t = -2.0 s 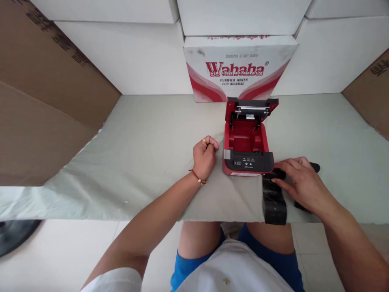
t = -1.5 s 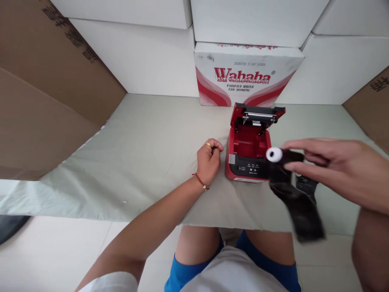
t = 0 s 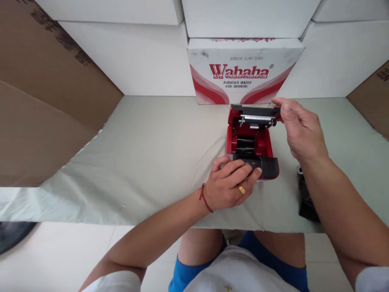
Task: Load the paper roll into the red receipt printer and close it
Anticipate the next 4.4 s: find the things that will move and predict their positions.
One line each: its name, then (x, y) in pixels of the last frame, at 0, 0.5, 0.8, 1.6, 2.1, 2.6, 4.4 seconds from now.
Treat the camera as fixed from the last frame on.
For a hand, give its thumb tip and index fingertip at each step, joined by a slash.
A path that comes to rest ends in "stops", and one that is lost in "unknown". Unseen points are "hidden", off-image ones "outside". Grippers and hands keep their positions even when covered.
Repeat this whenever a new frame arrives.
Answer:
black paper roll with white core: (246, 145) (246, 145) (246, 145) (246, 145) (246, 145) (245, 146) (289, 172)
left hand: (249, 181)/(265, 174) (252, 183)/(266, 181) (224, 155)/(235, 133) (230, 153)/(222, 122) (227, 148)/(228, 130) (230, 148)/(228, 133) (225, 145)/(222, 136)
right hand: (280, 107)/(266, 103) (273, 159)/(257, 151) (273, 157)/(257, 150) (269, 183)/(253, 174) (265, 149)/(253, 152) (249, 145)/(248, 146) (289, 172)/(281, 169)

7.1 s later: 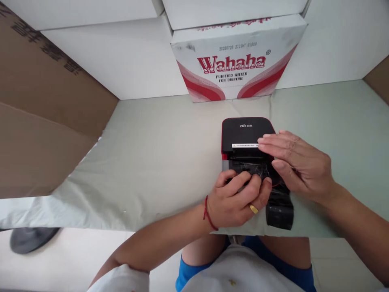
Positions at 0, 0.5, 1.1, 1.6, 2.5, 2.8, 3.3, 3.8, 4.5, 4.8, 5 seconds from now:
black paper roll with white core: (279, 197) (279, 197) (279, 197) (279, 197) (279, 197) (279, 197) (279, 197) (279, 197) (281, 182) hidden hidden
black paper roll with white core: (244, 149) (244, 149) (244, 149) (244, 149) (244, 149) (244, 149) (244, 141) (342, 161) (315, 168) stops
left hand: (261, 189)/(270, 183) (256, 189)/(268, 185) (228, 170)/(213, 122) (228, 165)/(214, 121) (230, 165)/(217, 122) (223, 146)/(225, 129) (227, 146)/(225, 130) (226, 146)/(225, 131) (226, 146)/(225, 132) (217, 143)/(218, 136) (214, 149)/(217, 140)
right hand: (270, 160)/(257, 148) (269, 164)/(254, 157) (269, 195)/(254, 182) (270, 189)/(258, 186) (272, 189)/(260, 188) (254, 142)/(247, 144) (247, 145)/(243, 139) (332, 164)/(332, 155) (277, 171)/(274, 165) unknown

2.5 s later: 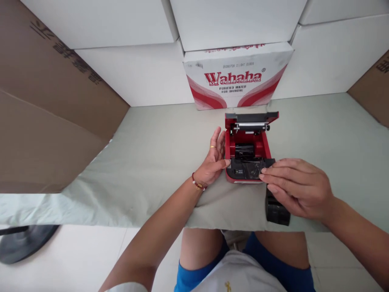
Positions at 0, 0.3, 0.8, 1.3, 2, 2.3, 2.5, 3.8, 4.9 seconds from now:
black paper roll with white core: (277, 193) (277, 193) (277, 193) (277, 193) (278, 176) hidden hidden (244, 147) (244, 147)
black paper roll with white core: (245, 151) (245, 151) (244, 144) (331, 160) (310, 168) stops
left hand: (233, 163)/(221, 127) (226, 147)/(228, 132) (230, 147)/(228, 134) (229, 147)/(228, 134) (229, 146)/(228, 135) (222, 144)/(222, 139) (219, 148)/(220, 142) (253, 188)/(269, 183) (227, 158)/(226, 144)
right hand: (270, 182)/(260, 181) (254, 143)/(248, 146) (248, 147)/(243, 142) (323, 163)/(323, 156) (276, 171)/(272, 167) unknown

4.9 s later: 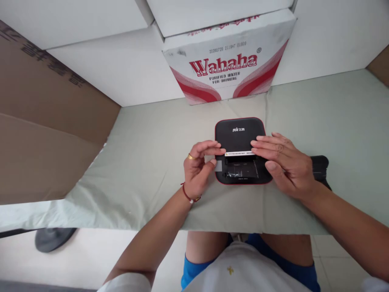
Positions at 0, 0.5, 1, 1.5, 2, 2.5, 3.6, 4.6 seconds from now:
red receipt printer with hinged lid: (242, 150) (242, 151) (241, 142) (242, 145) stops
black paper roll with white core: (239, 144) (239, 144) (239, 144) (240, 144) (241, 143) (283, 170) hidden (269, 185)
black paper roll with white core: (318, 163) (318, 163) (318, 163) (318, 163) (318, 163) (318, 163) hidden (237, 145)
left hand: (217, 160)/(215, 144) (222, 169)/(213, 119) (224, 164)/(215, 121) (221, 147)/(219, 124) (221, 146)/(221, 124) (220, 146)/(220, 125) (218, 146)/(216, 129) (244, 185)/(254, 176)
right hand: (264, 163)/(250, 153) (258, 191)/(245, 180) (259, 188)/(246, 182) (241, 139)/(241, 140) (241, 146)/(242, 140) (279, 172)/(276, 166) unknown

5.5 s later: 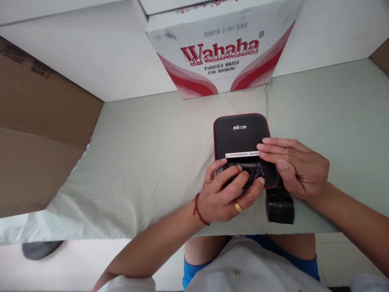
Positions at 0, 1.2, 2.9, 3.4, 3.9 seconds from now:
black paper roll with white core: (279, 193) (279, 193) (279, 193) (286, 179) hidden
left hand: (250, 186)/(263, 186) (219, 168)/(206, 118) (219, 147)/(219, 129) (219, 148)/(218, 129) (219, 147)/(218, 132)
right hand: (276, 162)/(255, 156) (259, 191)/(248, 185) unknown

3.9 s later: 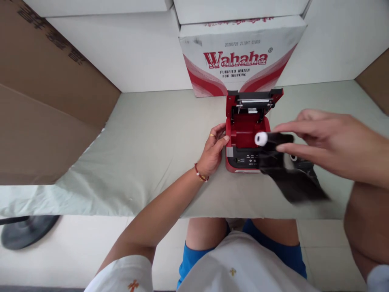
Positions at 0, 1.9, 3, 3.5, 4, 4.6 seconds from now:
left hand: (229, 135)/(227, 125) (250, 173)/(268, 165) (220, 150)/(231, 127) (229, 151)/(220, 121) (234, 152)/(221, 108) (233, 149)/(225, 112)

